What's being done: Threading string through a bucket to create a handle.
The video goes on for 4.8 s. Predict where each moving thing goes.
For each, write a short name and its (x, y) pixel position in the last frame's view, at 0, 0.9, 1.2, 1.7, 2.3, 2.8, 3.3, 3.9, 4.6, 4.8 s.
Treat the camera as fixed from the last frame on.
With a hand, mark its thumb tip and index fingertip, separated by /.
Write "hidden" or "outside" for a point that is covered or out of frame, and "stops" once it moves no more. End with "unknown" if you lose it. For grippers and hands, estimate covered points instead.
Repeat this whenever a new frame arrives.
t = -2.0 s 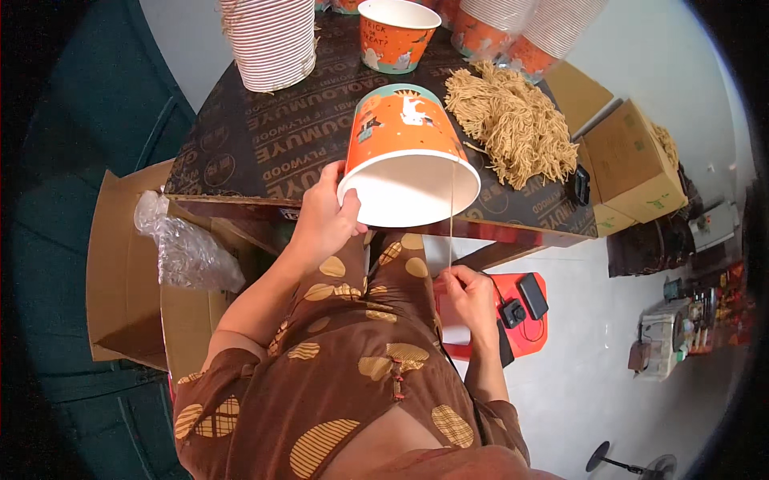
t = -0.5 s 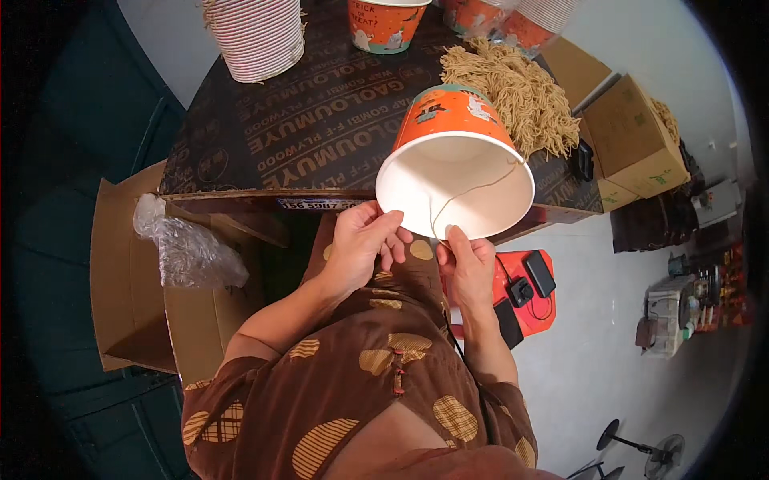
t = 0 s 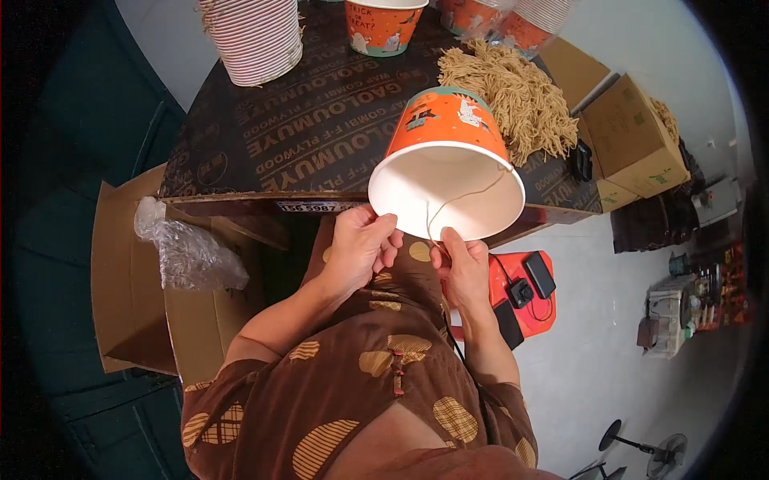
orange Halloween paper bucket: (447, 167) (453, 166) (454, 164) (461, 167) (467, 172) (470, 174) (459, 165) (478, 124) stops
piece of tan twine: (452, 200) (493, 214) (493, 213) (489, 219) (494, 223) (497, 227) (484, 222) (491, 196) (513, 198) (502, 202)
left hand: (393, 215)/(399, 222) (393, 207)/(395, 216) (392, 206)/(394, 216) (396, 212)/(399, 216) (401, 217)/(403, 221) (404, 219)/(405, 222) (398, 211)/(399, 216) (393, 192)/(407, 194) (340, 203)/(354, 209) (318, 222)/(329, 226)
right hand: (447, 228)/(433, 245) (422, 229)/(422, 208) (420, 230)/(418, 211) (418, 223)/(418, 211) (417, 225)/(419, 217) (417, 226)/(420, 221) (417, 222)/(423, 217) (421, 222)/(428, 217) (472, 221)/(465, 215) (468, 231)/(461, 227)

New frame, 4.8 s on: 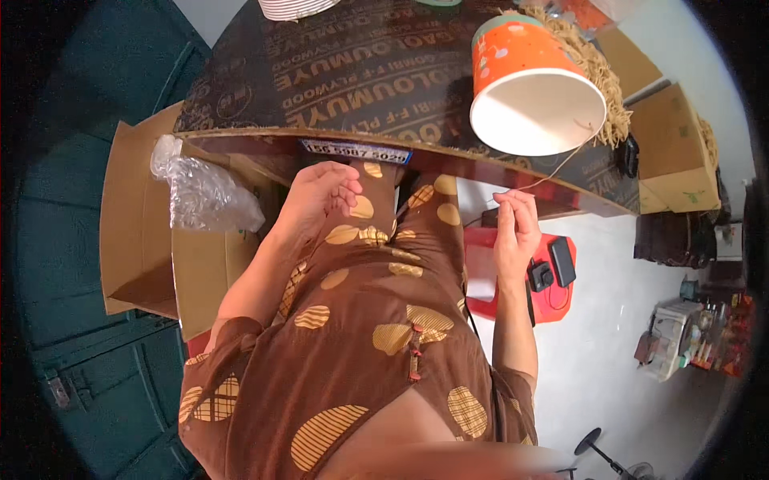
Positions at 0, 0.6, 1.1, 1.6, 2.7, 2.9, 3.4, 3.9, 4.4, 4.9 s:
orange Halloween paper bucket: (533, 88) (533, 88) (533, 88) (533, 88) (533, 88) (533, 88) (533, 88) (515, 84) (489, 101) (419, 66)
piece of tan twine: (547, 179) (547, 179) (547, 179) (547, 179) (547, 179) (547, 179) (547, 179) (538, 166) (493, 177) (438, 167)
left hand: (345, 169)/(356, 175) (403, 205)/(410, 206) (412, 213)/(413, 216) (413, 207)/(408, 211) (143, 189)/(136, 193) (195, 137)/(189, 133) (473, 135)/(424, 97) (462, 104)/(431, 131) (430, 107)/(410, 133) (421, 120)/(440, 132)
right hand: (505, 203)/(498, 197) (472, 221)/(467, 221) (473, 224)/(466, 227) (473, 224)/(464, 227) (484, 214)/(476, 216) (493, 213)/(486, 213) (551, 204)/(557, 187) (529, 183)/(523, 174) (476, 213)/(478, 204) (487, 216)/(481, 206)

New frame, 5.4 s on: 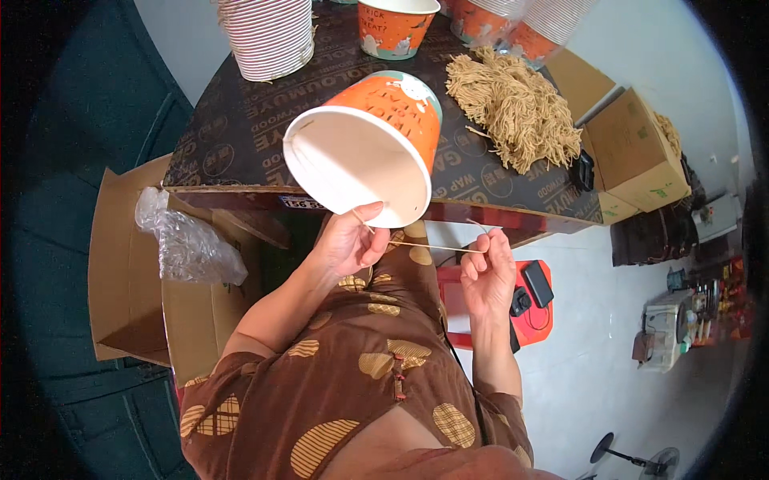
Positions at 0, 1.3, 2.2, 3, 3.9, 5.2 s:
orange Halloween paper bucket: (364, 146) (357, 154) (362, 160) (402, 154) (459, 147) (416, 139)
piece of tan twine: (402, 244) (355, 245) (354, 247) (376, 224) (465, 223) (414, 207)
left hand: (376, 201)/(391, 204) (358, 218)/(367, 242) (360, 220)/(384, 236) (381, 205)/(391, 212) (434, 230)/(447, 213) (430, 199)/(423, 196)
right hand: (500, 239)/(495, 228) (405, 253)/(406, 255) (400, 259)/(406, 265) (425, 225)/(424, 241) (443, 210)/(439, 232) (454, 219)/(457, 208)

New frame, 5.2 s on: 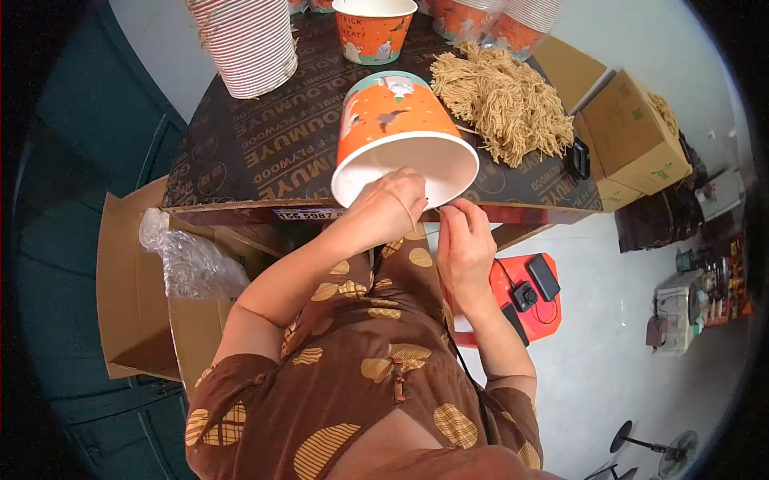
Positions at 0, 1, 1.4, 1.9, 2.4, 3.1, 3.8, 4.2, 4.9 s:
orange Halloween paper bucket: (402, 142) (440, 133) (438, 125) (432, 125) (432, 125) (432, 126) (420, 128) stops
piece of tan twine: (406, 210) (437, 178) (441, 163) (435, 170) (433, 172) (433, 164) (416, 190) stops
left hand: (421, 200)/(413, 199) (441, 186)/(433, 189) (433, 176)/(431, 181) (431, 177)/(432, 183) (422, 171)/(419, 175) (431, 183)/(426, 190) (431, 183)/(429, 189) (429, 182)/(430, 187) (436, 183)/(433, 187)
right hand: (446, 219)/(447, 207) (457, 189)/(458, 186) (454, 183)/(451, 179) (452, 179)/(454, 179) (447, 183)/(452, 184) (448, 177)/(451, 179) (412, 258)/(403, 235) (448, 194)/(447, 178) (441, 188)/(440, 182)

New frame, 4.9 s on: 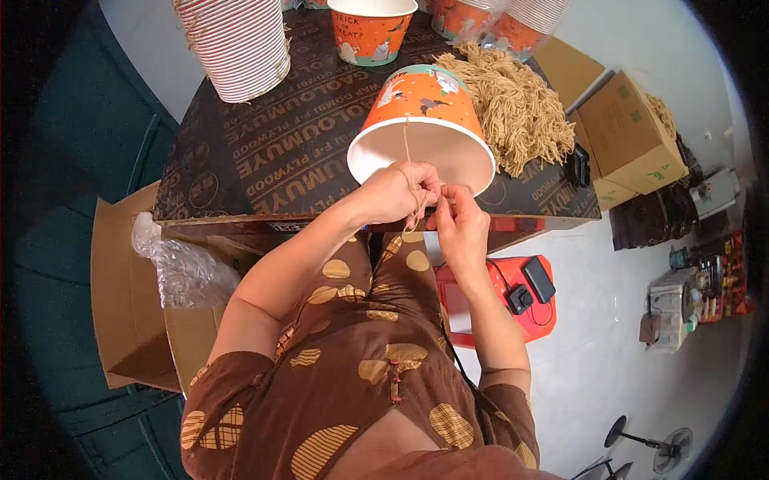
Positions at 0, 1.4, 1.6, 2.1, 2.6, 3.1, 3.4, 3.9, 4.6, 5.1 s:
orange Halloween paper bucket: (422, 134) (422, 132) (421, 132) (416, 130) (409, 131) (416, 137) (415, 141) (403, 143) (407, 144) (410, 150)
piece of tan twine: (416, 196) (422, 196) (418, 196) (415, 200) (410, 200) (420, 199) (409, 208) (396, 213) (403, 207) (404, 205)
left hand: (436, 193)/(433, 198) (427, 191)/(427, 192) (428, 193)/(426, 195) (423, 198)/(423, 196) (427, 201)/(427, 196) (420, 213)/(422, 201) (412, 208)/(415, 202) (410, 210)/(414, 209) (410, 207)/(410, 205) (412, 206)/(408, 205)
right hand: (441, 199)/(440, 192) (437, 203)/(438, 200) (436, 207)/(437, 199) (442, 204)/(446, 194) (443, 202)/(447, 186) (442, 207)/(445, 199) (438, 209)/(442, 199) (435, 214)/(429, 193) (427, 218)/(431, 213) (427, 228)/(430, 223)

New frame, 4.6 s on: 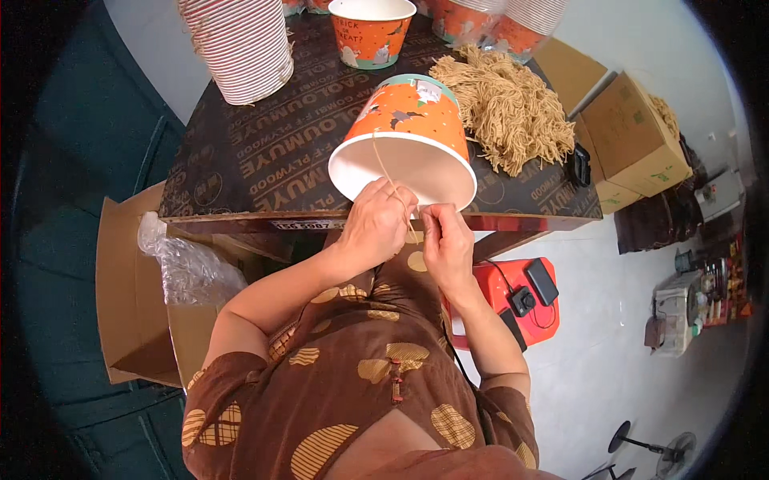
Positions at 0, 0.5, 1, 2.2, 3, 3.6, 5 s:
orange Halloween paper bucket: (405, 144) (408, 150) (402, 145) (421, 145) stops
piece of tan twine: (401, 206) (403, 204) (409, 200) (419, 197) (427, 200) (424, 204) (422, 207)
left hand: (408, 206)/(408, 203) (410, 205)/(406, 204) (415, 203)/(413, 202) (417, 200)/(413, 199) (433, 206)/(425, 211) (424, 210)/(424, 216) (426, 218)/(426, 214)
right hand: (425, 216)/(429, 212) (425, 227)/(428, 222) (432, 218)/(434, 213) (444, 220)/(445, 210) (445, 224)/(446, 215) (444, 227)/(446, 215) (439, 228)/(441, 226)

